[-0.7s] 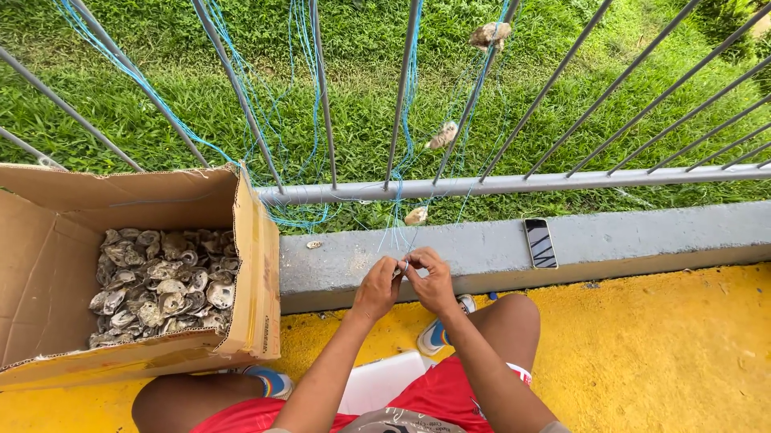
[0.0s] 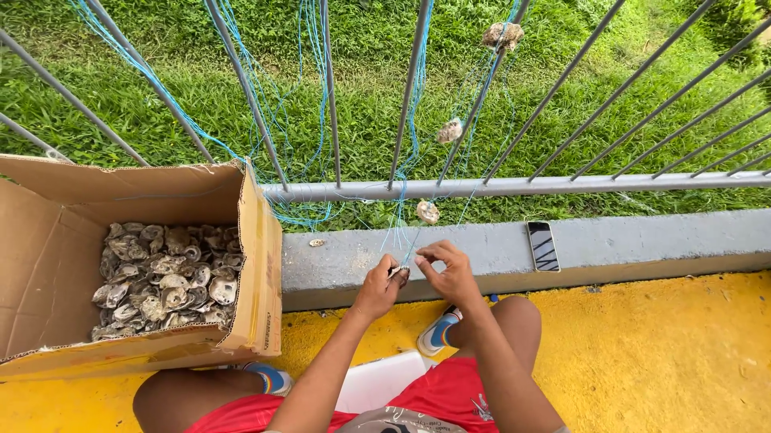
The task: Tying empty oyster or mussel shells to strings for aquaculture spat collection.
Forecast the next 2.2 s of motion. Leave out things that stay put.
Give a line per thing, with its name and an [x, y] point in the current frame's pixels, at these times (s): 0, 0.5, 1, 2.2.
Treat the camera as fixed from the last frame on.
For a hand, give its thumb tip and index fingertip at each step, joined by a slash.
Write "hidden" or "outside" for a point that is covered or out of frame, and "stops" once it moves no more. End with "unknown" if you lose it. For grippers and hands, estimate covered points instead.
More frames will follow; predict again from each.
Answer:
blue string with tied shells: [426, 213] [424, 210] [426, 215] [442, 227]
right hand: [418, 261]/[418, 252] [417, 264]/[412, 259] [413, 265]/[410, 258] [422, 277]/[418, 265]

